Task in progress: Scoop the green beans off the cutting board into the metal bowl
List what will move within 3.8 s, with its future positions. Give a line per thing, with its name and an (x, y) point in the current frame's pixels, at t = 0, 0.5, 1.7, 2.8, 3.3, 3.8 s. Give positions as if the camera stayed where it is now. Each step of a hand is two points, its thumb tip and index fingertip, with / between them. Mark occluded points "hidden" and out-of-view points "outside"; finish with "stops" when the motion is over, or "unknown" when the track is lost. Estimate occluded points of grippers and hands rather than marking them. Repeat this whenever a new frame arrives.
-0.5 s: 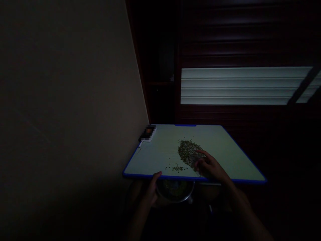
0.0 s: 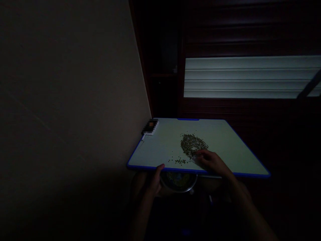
right hand: (200, 159)/(196, 154) (195, 160)/(192, 157) (195, 163)/(189, 161) (198, 158)/(194, 152) (197, 158)/(193, 154) (197, 161)/(193, 157)

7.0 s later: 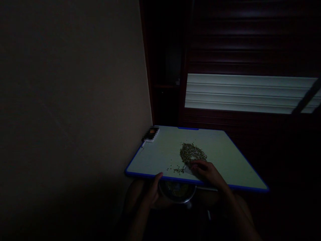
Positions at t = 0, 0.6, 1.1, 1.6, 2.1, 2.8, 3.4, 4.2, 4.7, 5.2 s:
clear plastic scoop: (189, 169) (189, 168) (190, 170) (190, 171) (190, 171) (189, 172) (187, 171) (193, 164) (188, 163) (188, 168)
right hand: (195, 168)/(191, 163) (196, 168)/(192, 162) (196, 169)/(192, 164) (197, 168)/(193, 165) (196, 169)/(192, 166) (195, 171)/(191, 167) (194, 172)/(189, 166) (200, 162)/(198, 160) (198, 166)/(195, 158) (198, 171)/(192, 163)

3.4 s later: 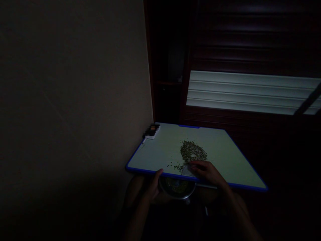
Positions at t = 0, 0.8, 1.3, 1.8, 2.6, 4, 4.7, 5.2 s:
clear plastic scoop: (188, 169) (193, 162) (188, 161) (188, 166) (186, 167) (185, 167) (187, 164) (188, 160)
right hand: (194, 170)/(189, 164) (201, 160)/(198, 158) (198, 165)/(195, 156) (198, 169)/(192, 161) (195, 171)/(189, 162) (193, 170)/(189, 161) (196, 165)/(192, 157) (197, 164)/(196, 160)

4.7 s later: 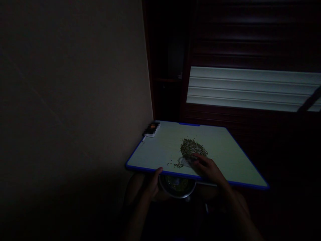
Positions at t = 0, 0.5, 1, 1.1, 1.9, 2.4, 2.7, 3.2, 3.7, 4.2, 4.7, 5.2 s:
clear plastic scoop: (187, 161) (188, 158) (188, 162) (187, 162) (189, 165) (186, 168) (186, 168) (189, 163) (187, 167) (188, 166) (188, 163) (186, 168)
right hand: (196, 163)/(192, 155) (197, 162)/(196, 158) (198, 163)/(196, 160) (198, 164)/(195, 161) (199, 164)/(198, 166) (197, 168)/(195, 169) (195, 169)/(194, 170) (199, 163)/(198, 165) (197, 168)/(196, 170) (198, 165)/(197, 168) (199, 164)/(198, 166) (196, 168)/(195, 170)

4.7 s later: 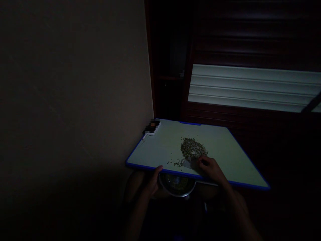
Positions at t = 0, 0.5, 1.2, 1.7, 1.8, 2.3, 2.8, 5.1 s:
right hand: (199, 163)/(198, 165) (197, 167)/(195, 169) (193, 167)/(190, 167) (197, 161)/(195, 162) (198, 161)/(195, 161) (199, 159)/(197, 159) (200, 160)/(198, 161) (196, 165)/(195, 168)

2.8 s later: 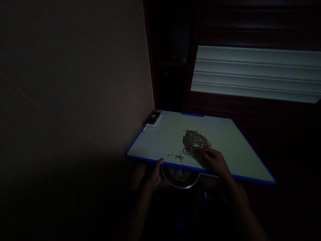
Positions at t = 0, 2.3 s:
clear plastic scoop: (191, 152) (190, 159)
right hand: (203, 153)/(201, 154) (199, 158)/(198, 161)

